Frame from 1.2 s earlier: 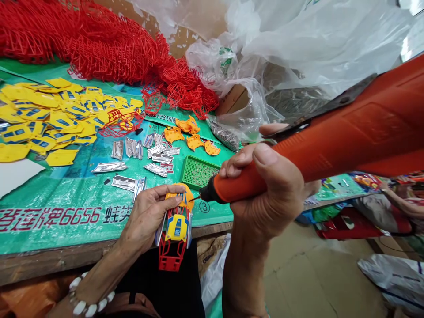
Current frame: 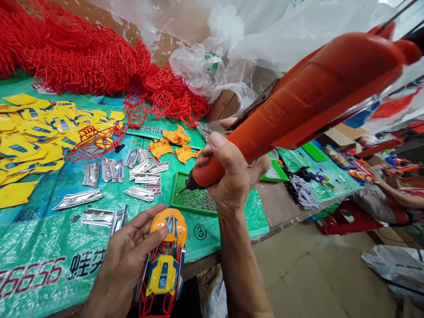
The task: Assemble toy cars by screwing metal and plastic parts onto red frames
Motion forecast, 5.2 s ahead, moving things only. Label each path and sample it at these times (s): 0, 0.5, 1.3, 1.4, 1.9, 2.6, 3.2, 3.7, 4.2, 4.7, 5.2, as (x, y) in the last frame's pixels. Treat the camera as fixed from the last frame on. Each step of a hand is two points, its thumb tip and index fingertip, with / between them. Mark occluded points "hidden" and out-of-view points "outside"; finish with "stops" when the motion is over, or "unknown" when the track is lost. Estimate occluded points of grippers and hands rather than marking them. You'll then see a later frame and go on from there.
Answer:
orange electric screwdriver: (285, 119) (290, 120) (278, 125) (281, 123) (280, 122) (274, 120) hidden hidden hidden hidden hidden
left hand: (172, 223)/(164, 206) (173, 224)/(164, 207) (174, 223)/(165, 206) (173, 223)/(165, 206) (174, 222)/(165, 206) (176, 229)/(165, 208) (172, 238)/(168, 207) (173, 238)/(169, 206) (172, 238)/(171, 208) (175, 235)/(171, 228) (175, 235)/(173, 227)
right hand: (216, 133)/(224, 125) (222, 135)/(230, 127) (218, 140)/(226, 128) (218, 139)/(225, 126) (216, 143)/(224, 134) (209, 138)/(222, 131) unknown

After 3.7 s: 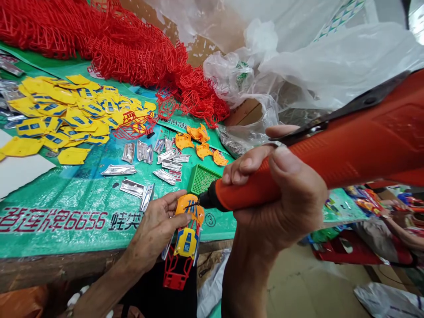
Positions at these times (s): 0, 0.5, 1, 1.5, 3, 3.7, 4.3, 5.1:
orange electric screwdriver: (328, 152) (325, 154) (320, 156) (324, 159) (342, 158) (335, 157) (332, 160) (331, 159)
left hand: (197, 214)/(189, 192) (195, 214)/(191, 193) (198, 213)/(194, 208) (198, 212)/(194, 207) (199, 210)/(197, 211) (199, 214)/(196, 205) (196, 215)/(194, 207) (198, 209)/(196, 212)
right hand: (273, 151)/(286, 133) (263, 156)/(275, 136) (276, 148)/(285, 134) (295, 145)/(290, 139) (307, 146)/(307, 133) (298, 148)/(299, 136) stops

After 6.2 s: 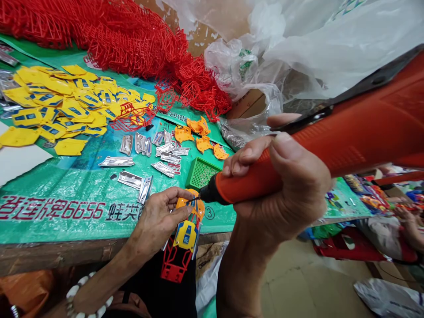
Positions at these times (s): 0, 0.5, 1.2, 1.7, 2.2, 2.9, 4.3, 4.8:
orange electric screwdriver: (326, 143) (317, 150) hidden hidden hidden hidden hidden hidden
red, yellow and orange toy car: (184, 235) (183, 236) (179, 244) (145, 271) (135, 273) outside hidden hidden
left hand: (195, 207)/(195, 198) (194, 208)/(193, 198) (191, 215)/(187, 191) (148, 248)/(148, 190) (90, 263)/(156, 212) outside/(122, 256) unknown
right hand: (282, 135)/(285, 120) (258, 145)/(270, 131) (344, 142)/(348, 121) (243, 217)/(281, 173) outside/(119, 275) (164, 249)/(165, 230) (154, 241)/(162, 216) unknown

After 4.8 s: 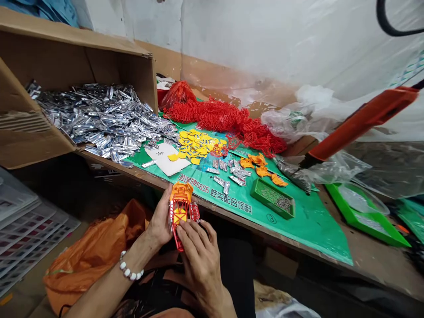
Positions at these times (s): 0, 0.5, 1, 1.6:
red, yellow and orange toy car: (182, 215) (183, 218) (173, 220) (167, 223)
left hand: (172, 185)/(189, 192) (177, 187)/(194, 195) (166, 191)/(183, 195) (169, 198)/(178, 194)
right hand: (184, 241)/(174, 228) (185, 249)/(178, 234) (176, 252)/(168, 240) (170, 252)/(161, 239)

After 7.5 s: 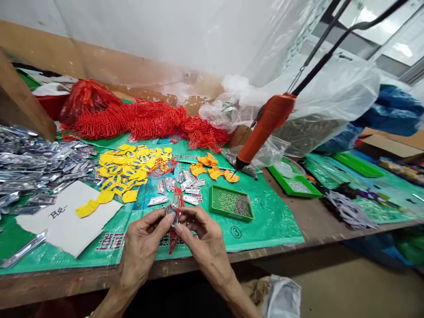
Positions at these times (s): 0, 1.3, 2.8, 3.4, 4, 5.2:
red plastic car frame: (176, 219) (181, 254) (189, 216) (189, 220) (189, 219) (197, 227)
silver side panel: (172, 215) (187, 226) (189, 222) (188, 223) (187, 228) (193, 229)
left hand: (175, 216)/(177, 211) (189, 232)/(191, 211) (189, 228)/(191, 215) (190, 227)/(195, 215) (188, 233)/(194, 215) (193, 226)/(193, 200)
right hand: (182, 223)/(181, 210) (200, 231)/(200, 230) (195, 224)/(191, 228) (194, 230)/(190, 225) (192, 235)/(188, 234) (195, 241)/(194, 214)

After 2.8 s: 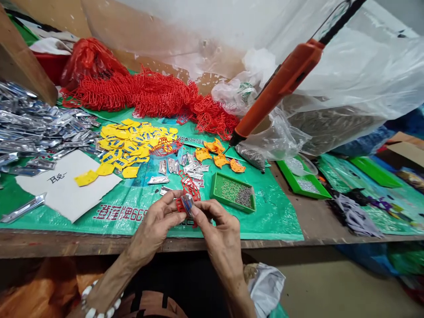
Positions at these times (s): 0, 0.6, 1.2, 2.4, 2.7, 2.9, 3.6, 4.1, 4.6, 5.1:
red plastic car frame: (188, 198) (189, 202) (190, 200) (197, 210) (200, 207) (200, 205) (212, 193) (208, 202) stops
silver side panel: (187, 204) (186, 205) (185, 209) (191, 211) (193, 205) (195, 204) (214, 207) (202, 210) stops
left hand: (187, 210)/(190, 197) (189, 209)/(195, 198) (186, 214)/(194, 198) (191, 208)/(195, 183) (197, 210)/(200, 181) (199, 209)/(201, 179) (206, 211)/(220, 194) (201, 211)/(198, 209) (205, 210)/(198, 213) (201, 208)/(204, 217)
right hand: (193, 207)/(189, 210) (192, 212)/(188, 207) (189, 217)/(185, 216) (192, 224)/(194, 197) (195, 220)/(199, 194) (198, 222)/(204, 194) (211, 203)/(208, 220) (212, 207)/(211, 224) (215, 209)/(211, 207) (217, 204)/(210, 208)

